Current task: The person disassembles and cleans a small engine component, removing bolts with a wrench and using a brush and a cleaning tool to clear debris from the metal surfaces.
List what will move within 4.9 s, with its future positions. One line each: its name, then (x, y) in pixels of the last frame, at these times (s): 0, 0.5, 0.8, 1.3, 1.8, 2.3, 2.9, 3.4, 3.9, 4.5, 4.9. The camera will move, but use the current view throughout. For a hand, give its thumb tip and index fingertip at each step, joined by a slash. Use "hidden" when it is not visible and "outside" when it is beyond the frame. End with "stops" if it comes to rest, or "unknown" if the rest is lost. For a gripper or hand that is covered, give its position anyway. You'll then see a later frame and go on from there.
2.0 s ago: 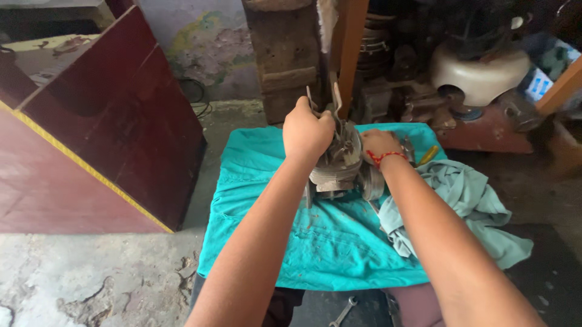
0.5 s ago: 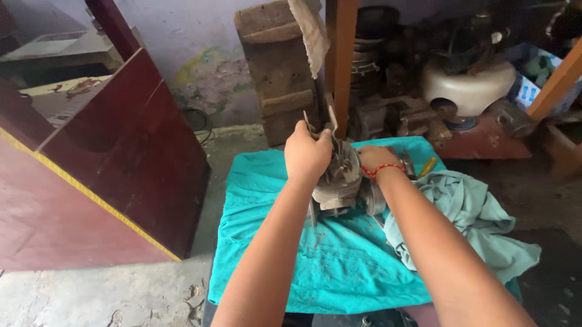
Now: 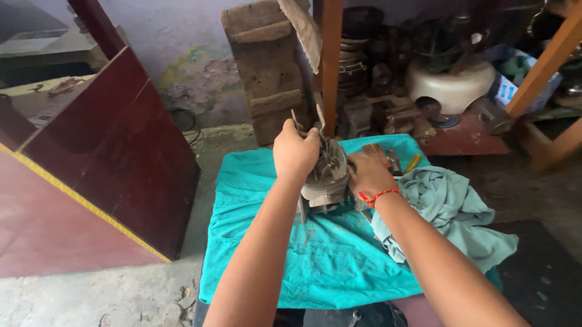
paintbrush with orange handle: (386, 161) hidden hidden hidden hidden (387, 168) (394, 173) (388, 149) (359, 235) (344, 247) (441, 155)
right hand: (344, 166)/(343, 161) (339, 156)/(342, 154) (343, 158)/(344, 157) (344, 158)/(350, 159) (341, 151)/(353, 154) (358, 161)/(348, 159) (383, 173)/(387, 162) (385, 155)/(391, 148) (387, 250)/(355, 229) (367, 255)/(346, 233) (442, 166)/(447, 162)

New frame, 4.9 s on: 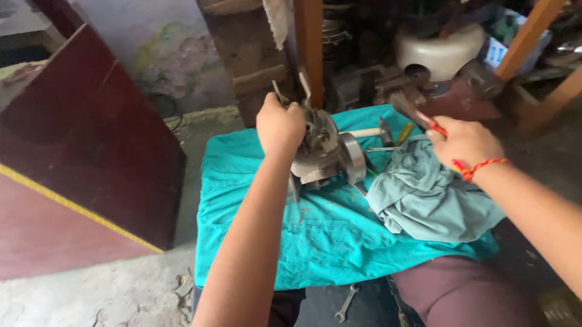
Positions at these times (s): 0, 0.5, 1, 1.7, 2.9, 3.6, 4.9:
paintbrush with orange handle: (429, 123) (422, 149) stops
small dark piece of sandpaper: hidden (367, 156) (345, 144) (337, 126) (366, 144) (358, 152) (371, 166)
right hand: (430, 133)/(435, 130) (372, 162)/(357, 145) (343, 156)/(345, 144) (335, 125)/(338, 124) (360, 142)/(357, 140) (355, 148)/(356, 137) (355, 182)/(369, 168)

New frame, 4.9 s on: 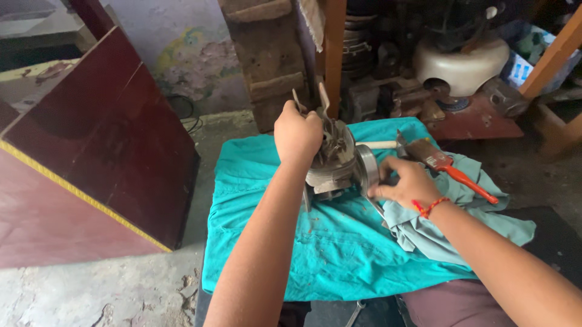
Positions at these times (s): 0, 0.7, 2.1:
right hand: (371, 193)/(386, 180) (375, 196)/(392, 178) (375, 199)/(354, 151)

